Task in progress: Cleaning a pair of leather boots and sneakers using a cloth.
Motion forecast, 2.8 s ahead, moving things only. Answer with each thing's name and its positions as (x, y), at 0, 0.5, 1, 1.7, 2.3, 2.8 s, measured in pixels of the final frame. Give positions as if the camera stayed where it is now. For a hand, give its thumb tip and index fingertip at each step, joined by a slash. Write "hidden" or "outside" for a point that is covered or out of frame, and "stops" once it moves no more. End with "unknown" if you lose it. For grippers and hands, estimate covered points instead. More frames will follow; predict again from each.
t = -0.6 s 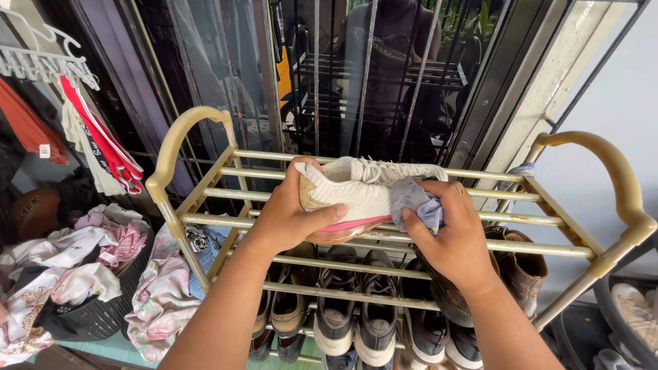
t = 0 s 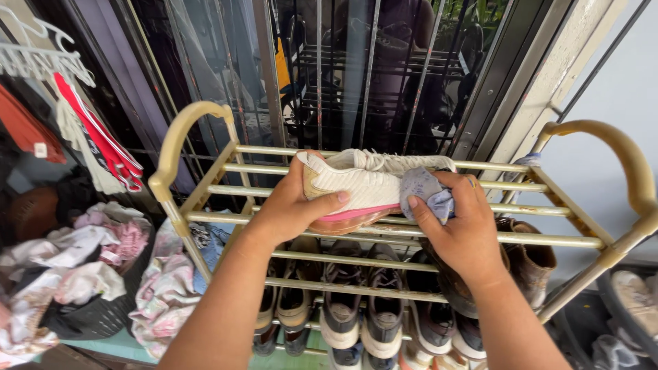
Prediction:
white sneaker with pink sole: (362, 193) (361, 191) (366, 191) (375, 185) (380, 189) (378, 191)
blue-grey cloth: (425, 194) (426, 193) (423, 195) (385, 216) (357, 243) (398, 232)
right hand: (410, 203)/(433, 178) (413, 202)/(436, 175) (410, 201)/(432, 180) (378, 220)/(395, 199) (348, 248)/(365, 224) (386, 234)/(401, 216)

